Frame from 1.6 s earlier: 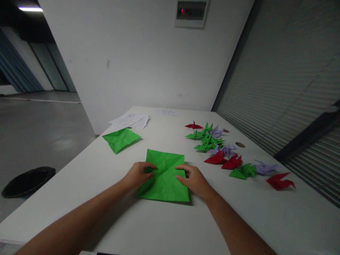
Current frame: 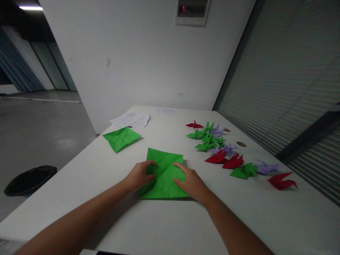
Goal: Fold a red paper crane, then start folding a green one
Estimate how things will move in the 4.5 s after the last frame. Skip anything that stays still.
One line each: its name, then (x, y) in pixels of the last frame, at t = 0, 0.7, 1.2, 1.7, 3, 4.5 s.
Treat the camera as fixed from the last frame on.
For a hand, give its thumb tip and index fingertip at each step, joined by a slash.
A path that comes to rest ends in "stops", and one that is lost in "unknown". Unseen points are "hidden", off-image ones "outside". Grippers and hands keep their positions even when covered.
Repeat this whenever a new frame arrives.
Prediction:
left hand: (152, 176)/(156, 166) (152, 175)/(155, 166) (152, 175)/(155, 166) (151, 173)/(153, 165) (151, 170)/(155, 165) (154, 166)/(148, 151)
right hand: (175, 179)/(172, 163) (177, 176)/(174, 168) (178, 175)/(175, 170) (179, 176)/(176, 171) (180, 169)/(181, 164) (184, 163)/(195, 164)

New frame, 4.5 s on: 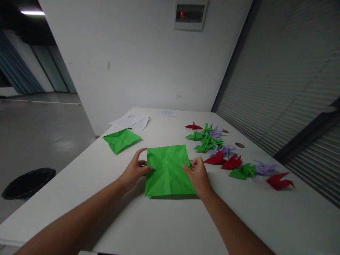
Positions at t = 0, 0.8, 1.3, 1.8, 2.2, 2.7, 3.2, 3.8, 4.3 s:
creased green origami paper: (168, 170) (165, 173) (165, 172) (165, 174) (164, 175) (163, 175) (165, 175) (165, 175) (166, 183)
left hand: (154, 167)/(148, 152) (151, 172)/(153, 166) (154, 173)/(156, 166) (154, 175)/(157, 166) (151, 176)/(155, 167) (150, 176)/(155, 166) (152, 176)/(156, 168) (152, 178)/(158, 170) (149, 183)/(159, 175)
right hand: (183, 164)/(193, 165) (176, 178)/(173, 168) (176, 176)/(173, 167) (175, 176)/(173, 169) (175, 179)/(171, 168) (175, 178)/(171, 167) (175, 178)/(172, 168) (174, 174)/(172, 167) (177, 173)/(182, 152)

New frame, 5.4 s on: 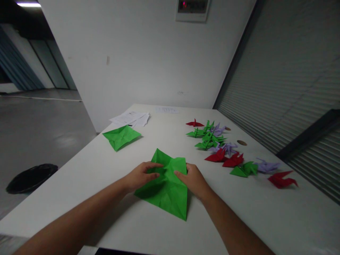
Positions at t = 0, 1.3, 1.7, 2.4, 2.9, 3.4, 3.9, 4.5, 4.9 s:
creased green origami paper: (166, 181) (165, 186) (167, 188) (166, 188) (166, 187) (163, 184) (161, 179) (165, 180) (167, 183)
left hand: (160, 175)/(164, 167) (158, 182)/(160, 169) (162, 193)/(164, 182) (164, 197)/(166, 183) (164, 197)/(166, 183) (159, 189)/(162, 181) (153, 172)/(156, 157) (159, 173)/(158, 166) (162, 179)/(160, 173)
right hand: (174, 171)/(173, 170) (173, 175)/(172, 168) (173, 174)/(172, 167) (175, 165)/(172, 170) (172, 183)/(168, 179) (170, 188)/(159, 186) (168, 179)/(172, 188) unknown

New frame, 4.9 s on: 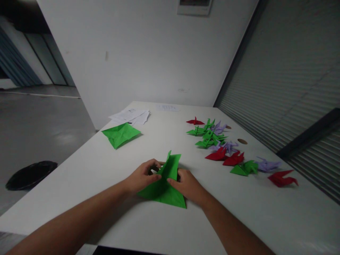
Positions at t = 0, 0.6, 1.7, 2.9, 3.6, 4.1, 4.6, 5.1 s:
creased green origami paper: (166, 181) (168, 180) (165, 182) (166, 165) (164, 161) (167, 166) (169, 168) (164, 162)
left hand: (162, 177)/(160, 172) (161, 172)/(165, 172) (158, 167)/(159, 168) (155, 164)/(155, 156) (156, 165)/(155, 162) (159, 174)/(158, 172) (162, 177)/(161, 167) (160, 177)/(162, 170)
right hand: (168, 179)/(168, 179) (167, 176)/(168, 177) (166, 178)/(164, 175) (182, 169)/(178, 166) (183, 183)/(172, 165) (172, 179)/(171, 162) (174, 170)/(172, 170) (174, 170)/(174, 174)

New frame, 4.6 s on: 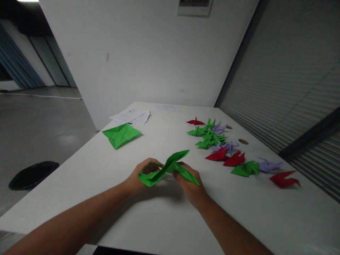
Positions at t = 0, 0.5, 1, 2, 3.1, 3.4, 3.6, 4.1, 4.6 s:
creased green origami paper: (168, 169) (164, 163) (164, 160) (166, 174) (166, 167) stops
left hand: (161, 177)/(161, 168) (159, 177)/(162, 170) (139, 155)/(161, 159) (154, 168)/(159, 166) (156, 168)/(161, 166) (155, 167)/(159, 162) (155, 165)/(159, 161) (157, 169)/(159, 165) (158, 170)/(159, 165)

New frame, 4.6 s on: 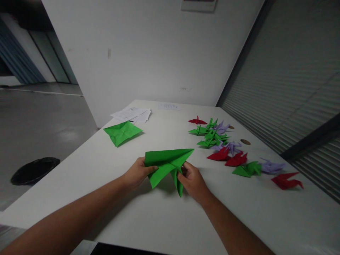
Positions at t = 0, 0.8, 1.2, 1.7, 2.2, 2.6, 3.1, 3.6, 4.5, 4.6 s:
creased green origami paper: (168, 164) (167, 169) (167, 165) (167, 164) (167, 164) (166, 164) (166, 162) (166, 159) (168, 153) (166, 157)
left hand: (159, 168)/(161, 163) (157, 171)/(157, 163) (158, 169)/(156, 157) (159, 168)/(158, 160) (160, 170)/(160, 158) (158, 172)/(155, 155) (160, 171)/(156, 153) (159, 167)/(155, 155) (162, 165)/(158, 155) (154, 157)/(153, 153)
right hand: (174, 172)/(173, 169) (181, 164)/(187, 170) (178, 165)/(179, 166) (175, 168)/(175, 166) (179, 164)/(178, 160) (171, 175)/(176, 162) (172, 175)/(177, 161) (172, 171)/(173, 164) (171, 166)/(171, 162) (173, 167)/(174, 163)

